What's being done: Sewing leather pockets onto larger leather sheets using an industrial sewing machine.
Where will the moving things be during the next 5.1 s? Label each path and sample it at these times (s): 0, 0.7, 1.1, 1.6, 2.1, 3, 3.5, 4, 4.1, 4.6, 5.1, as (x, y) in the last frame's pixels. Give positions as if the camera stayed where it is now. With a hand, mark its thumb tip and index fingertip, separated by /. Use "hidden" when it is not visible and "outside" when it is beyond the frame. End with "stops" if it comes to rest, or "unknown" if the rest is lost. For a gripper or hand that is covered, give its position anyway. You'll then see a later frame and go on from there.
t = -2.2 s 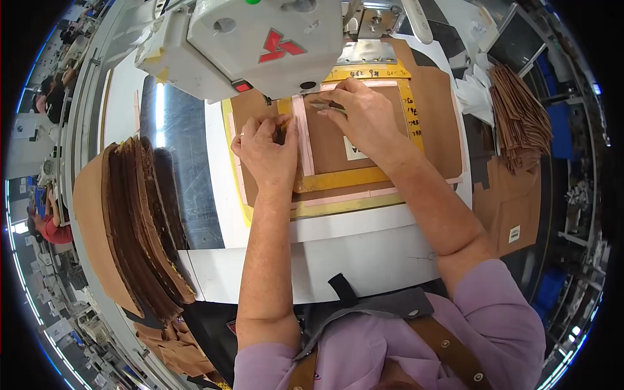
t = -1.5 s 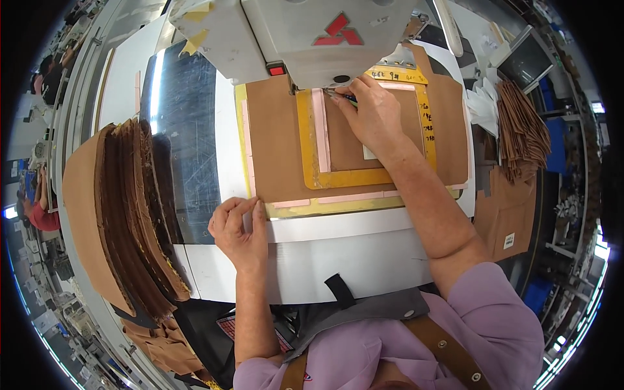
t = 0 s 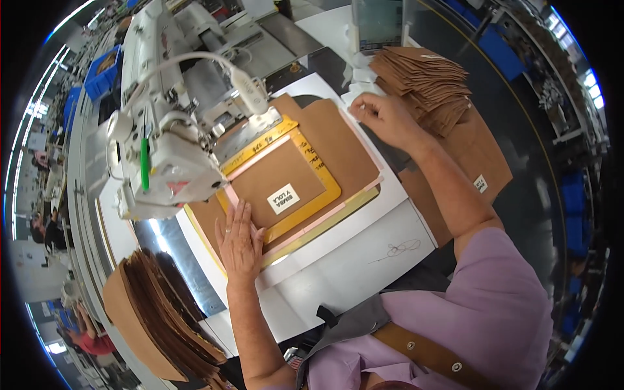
small thread snips: (365, 106) (412, 46) (403, 47) hidden hidden hidden hidden hidden hidden (334, 113) (258, 170)
large brown leather sheet: (285, 177) (285, 177) (285, 177) (285, 177) (285, 177) (285, 177) (285, 177) (285, 177) (285, 177) (285, 177) (263, 144)
brown leather pocket with white label: (277, 185) (277, 185) (277, 185) (277, 185) (277, 185) (277, 185) (277, 185) (277, 185) (277, 185) (277, 185) (257, 137)
left hand: (262, 230)/(247, 205) (217, 309)/(200, 311) (213, 306)/(198, 311) (216, 308)/(197, 314) (220, 308)/(203, 313) (222, 308)/(203, 313) (223, 309)/(204, 314) (225, 310)/(201, 318) (225, 310)/(201, 318) (252, 230)/(236, 219) (246, 199)/(240, 197)
right hand: (353, 116)/(356, 112) (410, 47)/(405, 27) (404, 47)/(399, 26) (404, 44)/(400, 22) (406, 44)/(403, 22) (405, 46)/(403, 23) (409, 47)/(406, 24) (408, 47)/(407, 23) (408, 46)/(406, 23) (323, 113)/(317, 108) (256, 168)/(244, 165)

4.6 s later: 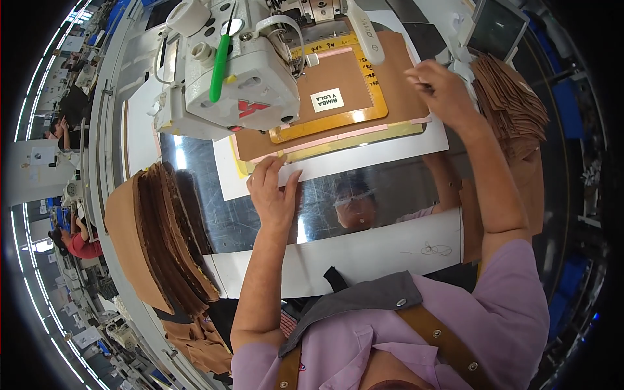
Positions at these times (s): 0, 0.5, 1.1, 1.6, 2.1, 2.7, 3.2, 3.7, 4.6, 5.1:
small thread snips: (425, 88) (322, 113) (320, 111) (322, 109) (316, 108) (311, 107) (310, 104) (294, 93) (303, 88) (308, 87)
brown leather pocket with white label: (327, 89) (334, 79) (336, 81) (336, 82) (331, 79) (329, 84) (327, 81) (310, 100) (327, 90) (330, 87)
left hand: (295, 174)/(282, 157) (298, 138)/(292, 134) (236, 147)/(230, 147) (301, 118)/(270, 108) (284, 136)/(270, 124) (307, 156)/(296, 130) (315, 153)/(295, 125) (325, 154)/(296, 121) (329, 146)/(298, 123) (332, 146)/(299, 123)
right hand: (415, 83)/(409, 75) (321, 110)/(308, 102) (312, 116)/(304, 102) (317, 112)/(307, 97) (311, 108)/(301, 96) (306, 111)/(292, 97) (301, 113)/(290, 94) (289, 99)/(278, 80) (299, 98)/(292, 81) (301, 97)/(305, 81)

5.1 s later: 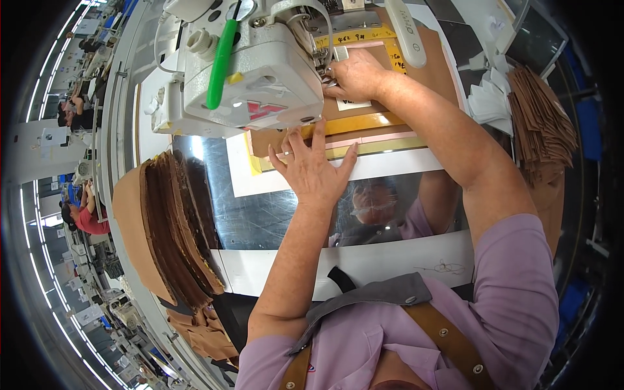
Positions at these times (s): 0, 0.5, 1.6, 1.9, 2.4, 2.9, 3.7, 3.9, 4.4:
small thread snips: (330, 82) (335, 81) (336, 80) (337, 80) (338, 77) (337, 77) (339, 102) (340, 112) (344, 137)
large brown leather sheet: (353, 83) (351, 82) (356, 81) (356, 81) (355, 80) (356, 76) (361, 114) (363, 121) (367, 145)
brown leather pocket with white label: (354, 83) (353, 82) (358, 80) (359, 81) (358, 80) (358, 76) (363, 110) (365, 119) (367, 142)
left hand: (352, 148)/(318, 120) (353, 149)/(320, 119) (354, 149)/(324, 119) (352, 151)/(322, 119) (354, 148)/(322, 117) (357, 150)/(328, 115) (352, 182)/(330, 147) (356, 195)/(333, 158) (359, 219)/(334, 183)
right hand: (322, 92)/(327, 75) (325, 90)/(326, 76) (329, 89)/(330, 74) (328, 89)/(329, 73) (330, 87)/(328, 70) (328, 85)/(327, 69) (329, 104)/(321, 90) (338, 116)/(324, 102) (339, 138)/(328, 122)

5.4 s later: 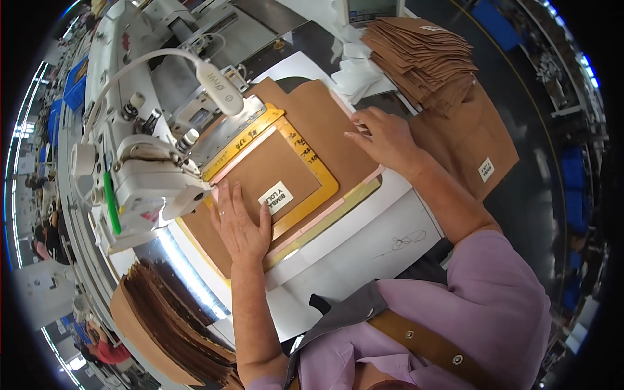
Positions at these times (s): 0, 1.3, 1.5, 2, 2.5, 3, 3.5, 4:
right hand: (350, 138)/(356, 121) (389, 308)/(376, 303) (381, 308)/(368, 302) (356, 300)/(342, 292) (356, 276)/(340, 267) (395, 278)/(381, 272) (297, 190)/(286, 167) (280, 178)/(269, 149)

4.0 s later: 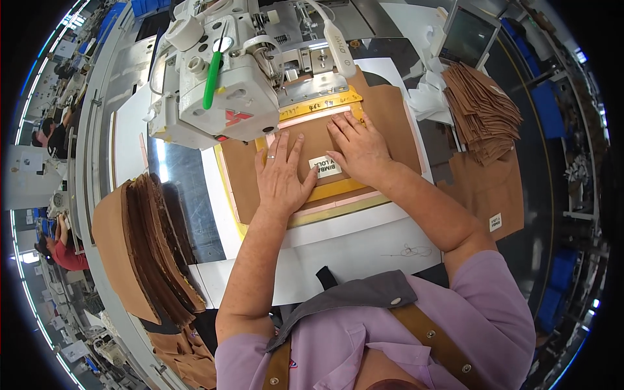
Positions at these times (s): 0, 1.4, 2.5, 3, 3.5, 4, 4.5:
large brown leather sheet: (320, 151) (319, 153) (305, 156) (285, 160) (268, 165) (260, 165) (259, 169)
brown leather pocket with white label: (320, 152) (319, 154) (304, 157) (282, 161) (262, 168) (252, 170) (250, 175)
left hand: (314, 169)/(300, 138) (312, 172)/(299, 138) (290, 178)/(276, 145) (272, 182)/(255, 149) (264, 179)/(249, 144) (269, 173)/(258, 143) (279, 171)/(277, 144)
right hand: (329, 154)/(331, 125) (318, 157)/(315, 125) (310, 158)/(305, 128) (308, 159)/(308, 128) (291, 165)/(291, 137) (283, 167)/(279, 140) (297, 193)/(292, 178)

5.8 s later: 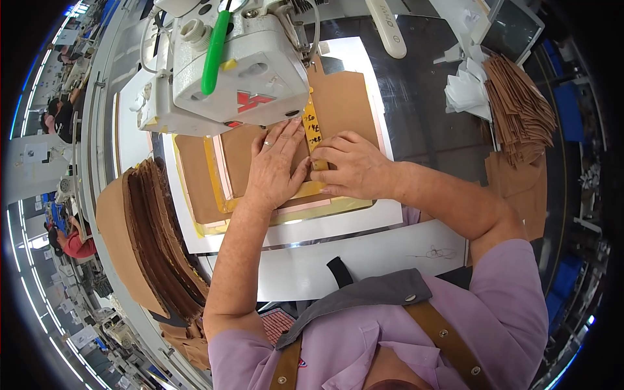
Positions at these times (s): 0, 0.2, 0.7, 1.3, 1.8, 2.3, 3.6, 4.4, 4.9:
large brown leather sheet: (276, 151) (276, 146) (272, 127) (270, 103) (271, 100) (267, 94) (338, 108) (349, 195) (351, 187)
brown leather pocket with white label: (267, 158) (267, 153) (263, 134) (260, 123) (256, 125) (252, 127) (343, 111) (354, 204) (350, 200)
left hand: (305, 161)/(303, 130) (303, 161)/(300, 129) (304, 166)/(305, 141) (297, 143)/(291, 120) (283, 154)/(267, 129) (265, 199)/(239, 182) (265, 161)/(255, 167) (320, 247)/(319, 238) (301, 247)/(313, 232)
right hand: (325, 191)/(319, 177) (324, 186)/(317, 173) (319, 167)/(309, 149) (321, 131)/(312, 113) (319, 126)/(309, 104) (316, 123)/(318, 90) (429, 113)/(427, 113) (441, 235)/(455, 217) (464, 198)/(467, 186)

